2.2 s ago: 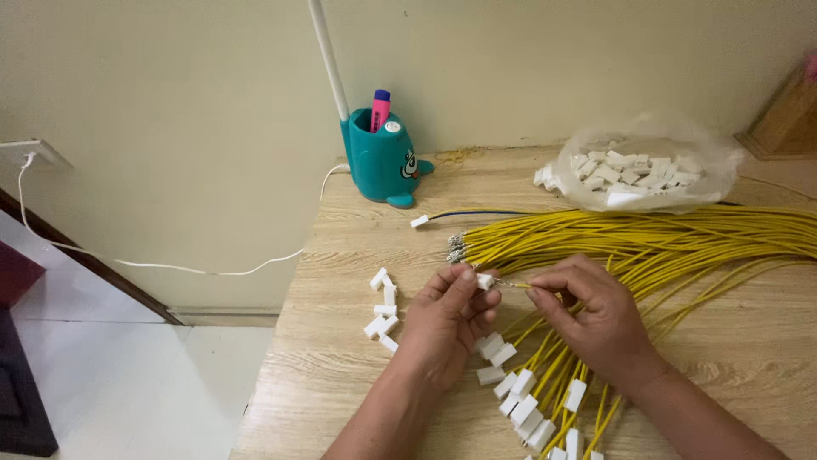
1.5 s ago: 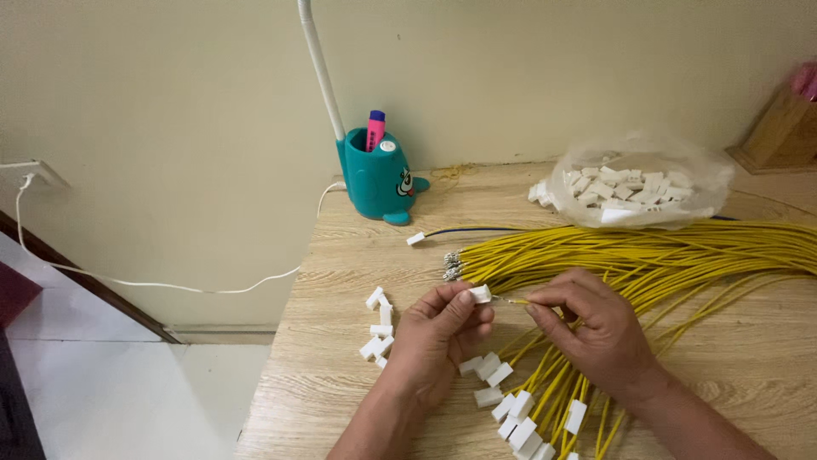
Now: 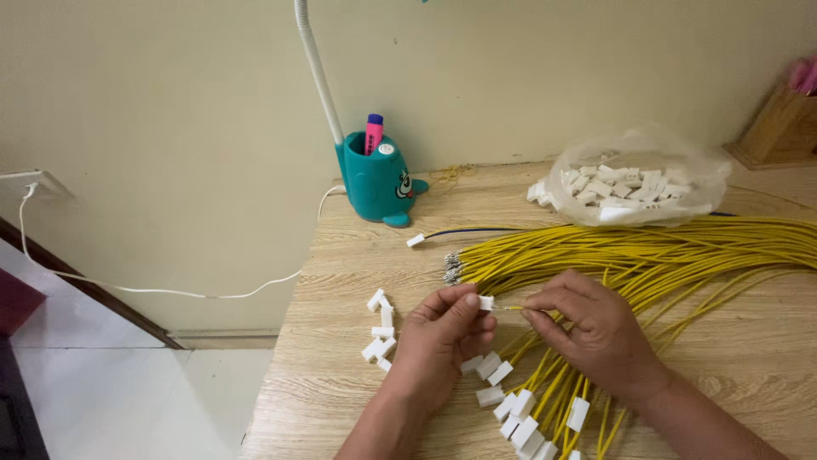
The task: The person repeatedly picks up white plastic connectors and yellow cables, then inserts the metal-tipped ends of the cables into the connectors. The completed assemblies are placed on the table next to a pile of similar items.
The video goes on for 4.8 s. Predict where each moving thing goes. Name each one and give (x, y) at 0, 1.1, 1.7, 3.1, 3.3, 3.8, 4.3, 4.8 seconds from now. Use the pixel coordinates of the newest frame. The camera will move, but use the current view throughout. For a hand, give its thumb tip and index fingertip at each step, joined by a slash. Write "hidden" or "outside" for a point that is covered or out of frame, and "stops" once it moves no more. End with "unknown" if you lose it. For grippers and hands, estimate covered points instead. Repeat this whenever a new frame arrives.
white plastic connector: (485, 303) (495, 309) (517, 387) stops
white plastic connector: (384, 365) (384, 365) (384, 365) (497, 306) (485, 299) (487, 310) (482, 313) (485, 306)
yellow cable with metal tip: hidden hidden hidden (536, 273) (523, 291) (525, 291) (530, 293) (529, 297)
left hand: (475, 300)/(473, 293) (499, 319)/(489, 297) (431, 296)/(438, 269) (489, 306)/(498, 291) (480, 302)/(485, 288) (493, 312)/(486, 292) (503, 320)/(500, 306) (499, 318)/(487, 299)
right hand: (527, 313)/(526, 306) (521, 319)/(520, 313) (535, 309)/(522, 297) (544, 283)/(534, 276) (536, 298)/(529, 295) (538, 296)/(532, 294) stops

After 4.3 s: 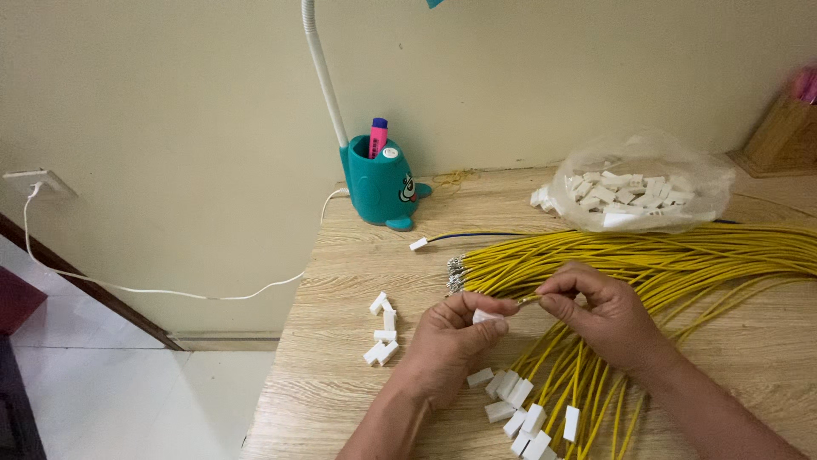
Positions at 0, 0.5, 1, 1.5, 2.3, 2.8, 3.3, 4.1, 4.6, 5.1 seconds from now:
white plastic connector: (486, 318) (490, 311) (492, 309) (491, 309) (500, 313) (508, 317) (504, 365) stops
white plastic connector: (374, 353) (374, 353) (374, 353) (374, 353) (374, 353) (374, 353) (374, 353) (438, 318) (478, 296) (488, 306)
yellow cable with metal tip: (535, 298) (533, 302) (531, 305) (532, 302) (520, 313) (519, 318) hidden hidden hidden hidden
yellow cable with metal tip: hidden hidden hidden hidden hidden hidden hidden (523, 295) (543, 284) (534, 295)
left hand: (507, 326)/(504, 311) (503, 323)/(491, 304) (491, 315)/(502, 300) (485, 311)/(491, 305) (492, 306)/(492, 311) (505, 320)/(503, 317) (399, 296)/(409, 291) (420, 343)/(418, 326) (476, 301)/(479, 282) (484, 319)/(490, 291)
right hand: (543, 300)/(542, 297) (543, 301)/(543, 298) (540, 304)/(541, 301) (543, 298)/(544, 296) (527, 319)/(519, 309) (521, 315)/(522, 321) (525, 318)/(516, 303) (531, 295)/(528, 294) (550, 290)/(548, 289) (544, 298)/(546, 295)

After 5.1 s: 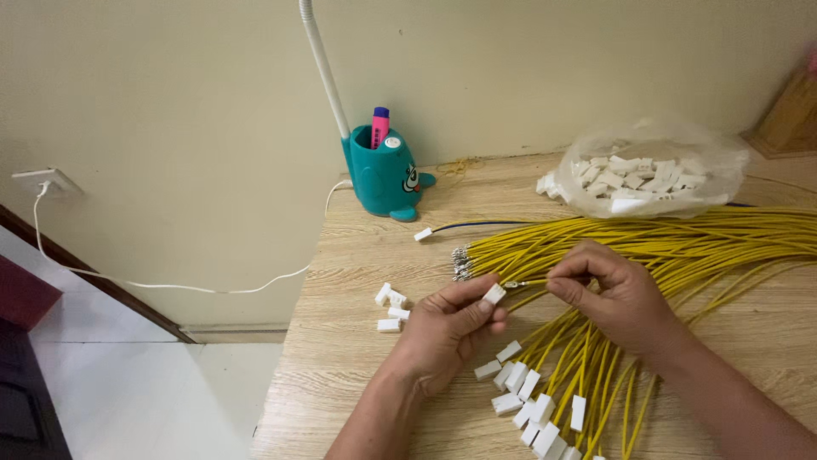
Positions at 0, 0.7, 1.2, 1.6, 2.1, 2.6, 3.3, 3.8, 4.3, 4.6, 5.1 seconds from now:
white plastic connector: (494, 295) (481, 302) (493, 305) (493, 306) (494, 310) (501, 310) (496, 306) (501, 307) stops
yellow cable with metal tip: (540, 282) (534, 286) (534, 290) (530, 298) (530, 302) (525, 305) (521, 307) stops
left hand: (490, 308)/(495, 280) (475, 292)/(480, 276) (493, 314)/(497, 290) (490, 310)/(494, 296) (490, 311)/(492, 301) (497, 312)/(492, 304) (493, 308)/(489, 301) (498, 307)/(492, 302) (503, 311)/(495, 307) stops
right hand: (550, 286)/(553, 283) (545, 289)/(550, 287) (547, 293)/(546, 287) (546, 299)/(547, 293) (544, 302)/(545, 299) (537, 306)/(532, 299) (532, 306)/(530, 305) (528, 310)/(525, 305) stops

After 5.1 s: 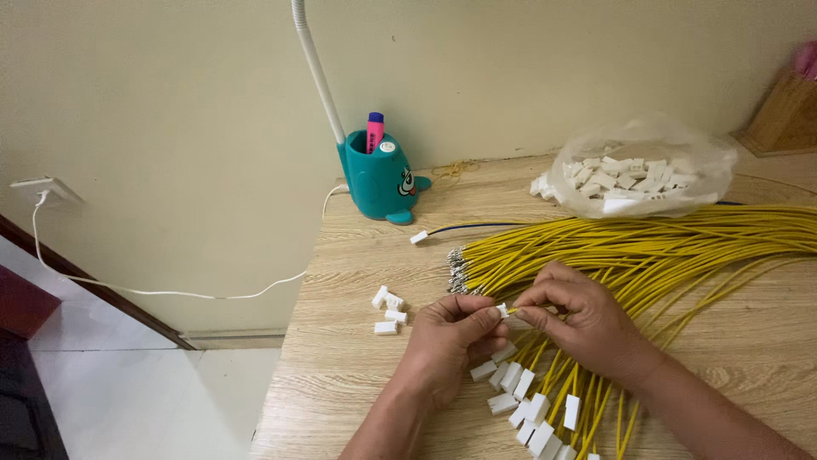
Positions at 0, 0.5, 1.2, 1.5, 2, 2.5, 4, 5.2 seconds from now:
white plastic connector: (500, 312) (517, 316) (494, 351) stops
white plastic connector: (386, 328) (386, 328) (386, 328) (389, 328) (473, 294) stops
yellow cable with metal tip: hidden hidden hidden hidden hidden (552, 253) (518, 291) (519, 294)
left hand: (498, 313)/(488, 307) (508, 316)/(501, 310) (389, 334)/(388, 314) (384, 341)/(385, 324) (478, 303)/(488, 284) (467, 284)/(471, 273) (475, 302)/(480, 288) (472, 300)/(478, 291)
right hand: (519, 311)/(518, 311) (528, 312)/(525, 320) (513, 314)/(507, 298) (511, 316)/(522, 310) (510, 302)/(521, 307) (561, 266)/(552, 257) (538, 290)/(531, 286) (538, 297)/(529, 288)

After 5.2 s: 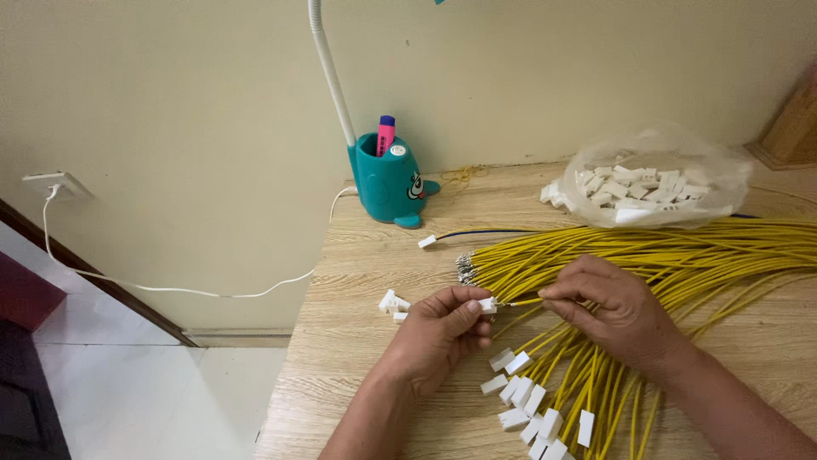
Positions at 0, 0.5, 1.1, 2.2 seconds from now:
white plastic connector: (485, 305) (486, 306) (484, 304) (503, 313)
yellow cable with metal tip: (529, 302) (525, 305) (522, 305) (519, 316)
left hand: (480, 306)/(486, 297) (479, 305)/(487, 298) (483, 304)/(487, 297) (503, 313)/(506, 308)
right hand: (547, 305)/(539, 296) (545, 309)/(538, 300) (539, 306)/(535, 302) (525, 318)/(520, 312)

